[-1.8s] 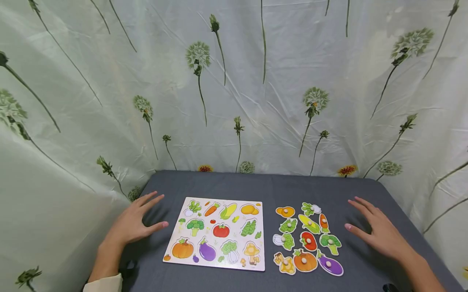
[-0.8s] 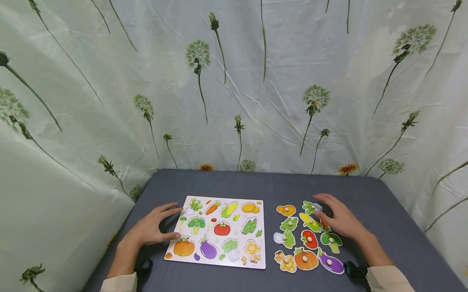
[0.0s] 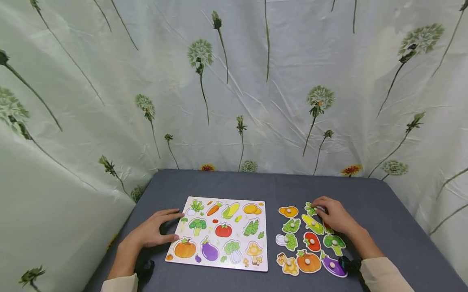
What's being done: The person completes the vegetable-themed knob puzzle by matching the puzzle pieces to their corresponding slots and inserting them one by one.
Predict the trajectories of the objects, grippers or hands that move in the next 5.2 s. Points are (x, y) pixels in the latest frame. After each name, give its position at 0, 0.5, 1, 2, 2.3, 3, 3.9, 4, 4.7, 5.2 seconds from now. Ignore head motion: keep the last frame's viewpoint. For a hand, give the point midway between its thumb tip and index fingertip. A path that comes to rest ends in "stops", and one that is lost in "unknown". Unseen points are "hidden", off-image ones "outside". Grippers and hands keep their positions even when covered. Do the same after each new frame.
white radish puzzle piece with green leaves: (312, 208) (313, 206) (310, 201) (271, 194) (255, 195) (219, 200) (195, 209) stops
right hand: (313, 211) (314, 209) (310, 204) (271, 198) (254, 198) (216, 203) (192, 212) stops

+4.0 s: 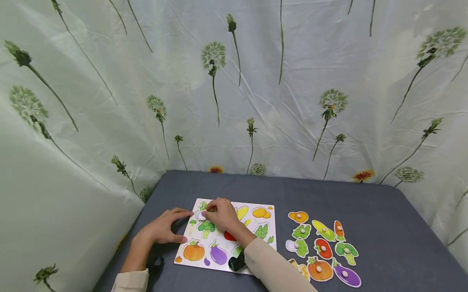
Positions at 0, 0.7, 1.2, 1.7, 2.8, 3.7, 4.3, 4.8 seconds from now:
right hand: (201, 214) (198, 211) (202, 212) (223, 208) (292, 209) (336, 222) (338, 229) (340, 227)

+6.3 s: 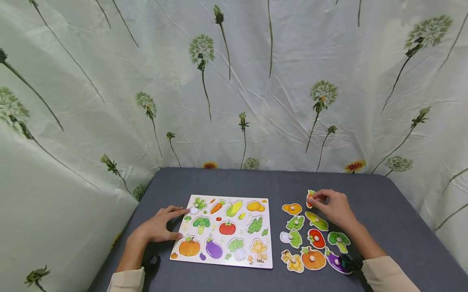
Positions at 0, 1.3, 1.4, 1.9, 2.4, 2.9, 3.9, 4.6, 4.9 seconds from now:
orange carrot puzzle piece: (310, 199) (262, 194) (258, 195) (242, 199) (233, 200) (224, 204) (215, 208) stops
right hand: (310, 202) (261, 197) (257, 198) (239, 202) (229, 203) (221, 205) (212, 210) (217, 209) (228, 205)

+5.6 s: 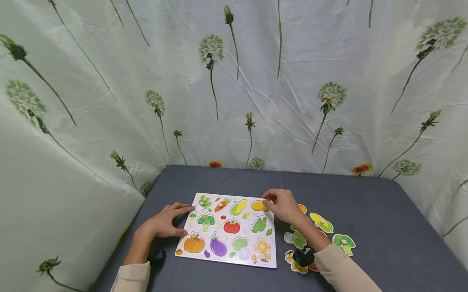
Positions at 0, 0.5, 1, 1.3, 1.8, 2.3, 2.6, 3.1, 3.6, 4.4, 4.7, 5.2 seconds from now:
yellow corn puzzle piece: (322, 223) (322, 223) (322, 223) (322, 223) (322, 223) (321, 222) (321, 222) (323, 220) (322, 214) (304, 206) (295, 204) (280, 202)
right hand: (260, 202) (284, 203) (302, 210) (312, 214) (317, 222) (319, 223) (320, 223) (322, 221) (321, 214) (303, 207) (295, 205) (279, 202)

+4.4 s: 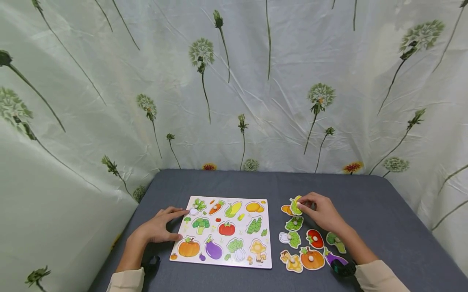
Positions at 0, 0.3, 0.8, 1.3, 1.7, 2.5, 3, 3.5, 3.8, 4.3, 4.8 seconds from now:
yellow corn puzzle piece: (297, 205) (289, 204) (273, 202) (254, 203) (243, 203) (232, 208) stops
right hand: (297, 207) (289, 205) (273, 203) (254, 203) (242, 203) (231, 208) (229, 211) (229, 211) (229, 211) (239, 207) (253, 205)

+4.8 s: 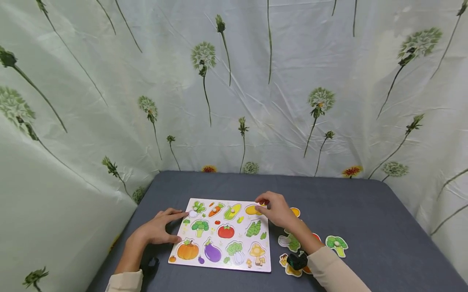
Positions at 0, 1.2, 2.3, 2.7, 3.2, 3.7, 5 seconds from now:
orange-brown potato puzzle piece: (295, 213) (295, 213) (290, 208) (288, 204) (282, 201) (271, 198) (254, 207)
right hand: (253, 207) (289, 210) (289, 210) (288, 205) (280, 203) (269, 200) (252, 208)

